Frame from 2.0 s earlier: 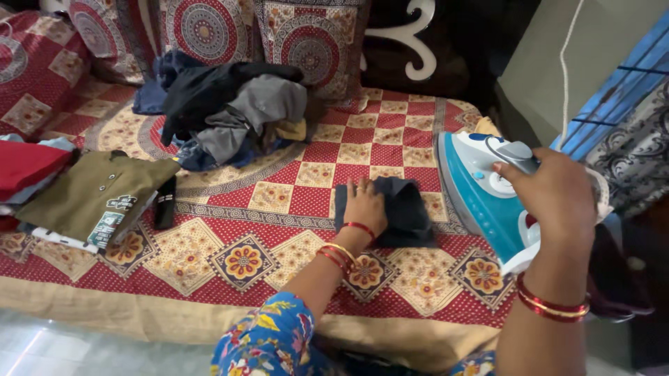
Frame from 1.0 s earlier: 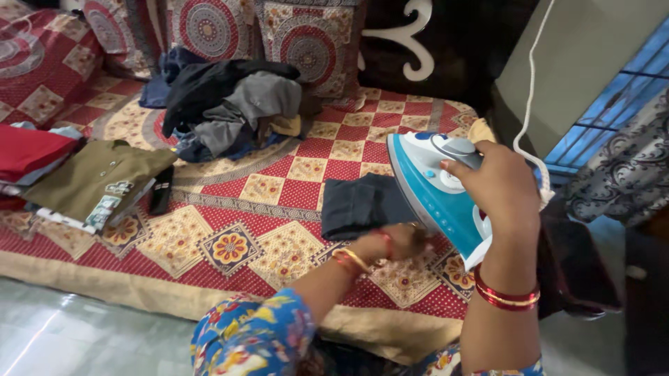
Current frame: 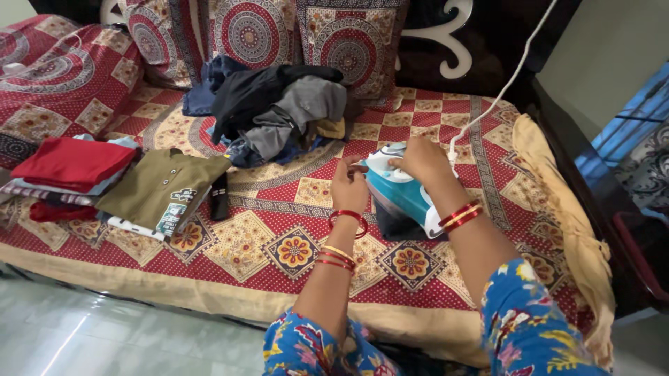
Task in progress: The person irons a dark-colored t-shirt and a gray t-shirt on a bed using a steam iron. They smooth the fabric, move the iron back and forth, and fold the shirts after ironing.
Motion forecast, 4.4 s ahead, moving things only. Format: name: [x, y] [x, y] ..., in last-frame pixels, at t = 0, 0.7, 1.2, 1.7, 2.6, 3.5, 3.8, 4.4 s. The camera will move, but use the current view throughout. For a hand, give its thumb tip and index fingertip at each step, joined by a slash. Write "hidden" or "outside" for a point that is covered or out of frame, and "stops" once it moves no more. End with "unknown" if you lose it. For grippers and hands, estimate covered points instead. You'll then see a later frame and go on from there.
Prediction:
teal and white steam iron: [403, 190] [480, 227] [485, 209] [505, 203] [537, 209] stops
dark folded t-shirt: [393, 219] [393, 219] [430, 203] [443, 205] [418, 200] [461, 198] [463, 201] [458, 198]
left hand: [358, 171]/[358, 159] [379, 184]/[374, 172] [404, 204]/[378, 191] [411, 207]/[385, 199] [399, 183]/[383, 179] [448, 209]/[439, 183] [459, 216]/[445, 187] [461, 220]/[439, 191]
right hand: [390, 165]/[411, 156] [472, 202]/[489, 192] [477, 181]/[498, 190] [501, 175]/[515, 184] [407, 175]/[405, 191] [450, 186]/[442, 191] [456, 185]/[466, 173] [426, 183]/[414, 182]

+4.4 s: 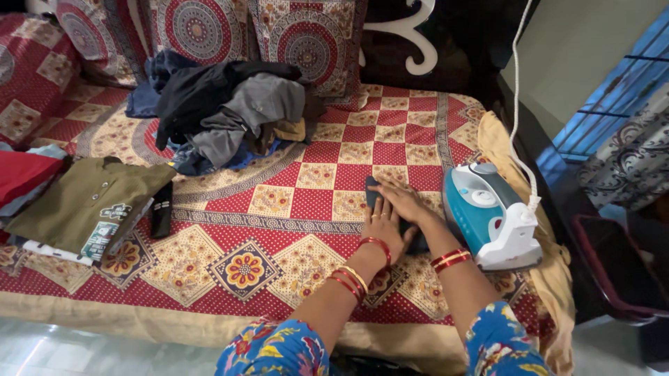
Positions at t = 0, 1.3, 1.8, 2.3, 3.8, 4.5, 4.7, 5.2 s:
teal and white steam iron: [489, 213] [479, 216] [463, 207] [397, 203] [444, 218] [471, 224] [468, 224] [472, 229]
dark folded t-shirt: [399, 214] [373, 238] [373, 238] [373, 238] [393, 222] [391, 197] [386, 156] [388, 217]
left hand: [415, 229]/[393, 199] [357, 211]/[375, 188] [362, 189]/[360, 170] [335, 195]/[341, 154] [385, 218]/[371, 202] [383, 206]/[367, 185] [361, 195]/[361, 168] [383, 233]/[366, 208]
right hand: [381, 190]/[370, 188] [474, 183]/[493, 192] [451, 175]/[481, 188] [386, 170]/[407, 173] [437, 190]/[464, 202] [463, 199]/[484, 200] [462, 200]/[482, 198] [463, 203]/[482, 208]

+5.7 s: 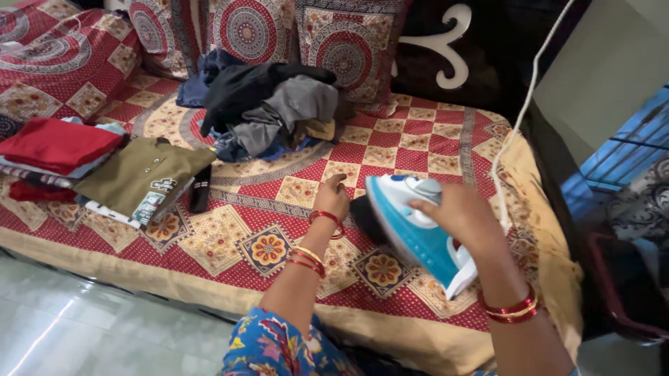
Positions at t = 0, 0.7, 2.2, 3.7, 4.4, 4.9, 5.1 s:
teal and white steam iron: [420, 227] [375, 220] [470, 225] [461, 212] stops
dark folded t-shirt: [368, 217] [368, 217] [394, 211] [381, 207] [206, 145] [148, 156] [152, 168]
left hand: [340, 184]/[344, 176] [327, 182]/[326, 172] [386, 218]/[370, 195] [373, 207]/[354, 200] [217, 155]/[195, 157] [128, 149]/[130, 142] [126, 165]/[125, 155]
right hand: [412, 206]/[427, 197] [363, 203]/[383, 197] [465, 201]/[488, 197] [400, 201]/[419, 187] [368, 205]/[375, 197] stops

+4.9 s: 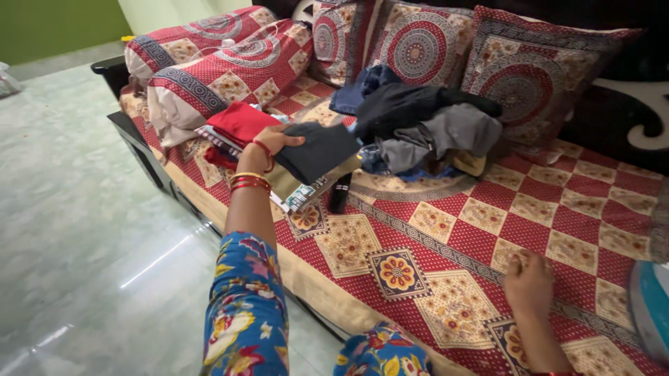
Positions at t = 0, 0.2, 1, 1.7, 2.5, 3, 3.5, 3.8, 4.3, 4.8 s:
dark folded t-shirt: [316, 149] [312, 159] [305, 161] [300, 165] stops
gray printed t-shirt: [444, 136] [444, 136] [444, 136] [442, 136] [523, 199] [548, 236] [536, 237] [544, 235] [539, 248] [590, 255]
left hand: [301, 139]/[302, 133] [292, 151]/[292, 143] [328, 166]/[307, 139] [411, 171]/[397, 157] [609, 288]/[614, 281] [491, 237]/[486, 218] [460, 212]/[455, 217] [469, 197]/[476, 186] [462, 207]/[465, 210] [471, 183]/[481, 184]
right hand: [514, 256]/[524, 252] [514, 259]/[524, 253] [515, 262]/[526, 255] [511, 261]/[519, 255] [500, 272]/[521, 257] [557, 260]/[548, 268] [587, 275]/[566, 267] [591, 277]/[574, 266] [596, 295]/[602, 290] outside

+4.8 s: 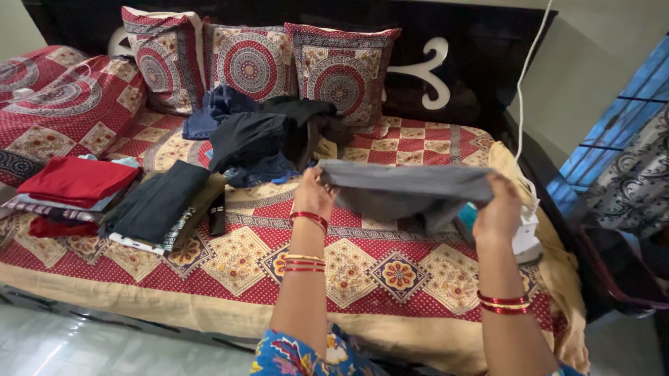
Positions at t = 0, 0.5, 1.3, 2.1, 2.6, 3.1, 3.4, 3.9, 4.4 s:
gray printed t-shirt: [406, 191] [401, 221] [411, 221] [375, 198] [376, 200] [411, 189] [403, 135] [391, 194] [393, 211]
left hand: [317, 167]/[325, 165] [371, 184]/[370, 175] [377, 180]/[381, 164] [334, 162]/[322, 159] [305, 170]/[310, 167] [327, 148]/[335, 153] [342, 83]/[346, 83] [330, 211]/[331, 213] [333, 257]/[315, 267]
right hand: [492, 180]/[494, 175] [421, 211]/[431, 196] [403, 193]/[402, 176] [369, 245]/[405, 207] [428, 216]/[430, 200] [499, 159]/[495, 148] [493, 103]/[492, 85] [466, 228]/[458, 212] [473, 276]/[464, 267]

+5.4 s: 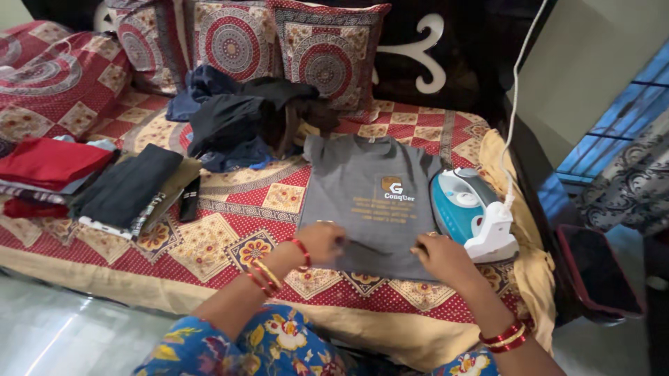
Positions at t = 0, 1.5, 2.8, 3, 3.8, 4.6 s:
teal and white steam iron: [471, 213] [459, 213] [411, 196] [404, 172] [403, 227] [356, 169]
left hand: [340, 251]/[341, 242] [414, 260]/[408, 241] [384, 241]/[371, 210] [383, 238]/[368, 205] [369, 237]/[343, 200] [360, 233]/[342, 207]
right hand: [413, 252]/[420, 248] [449, 185]/[457, 182] [405, 168]/[420, 167] [407, 143]/[413, 143] [388, 205]/[409, 200] [345, 150]/[360, 143]

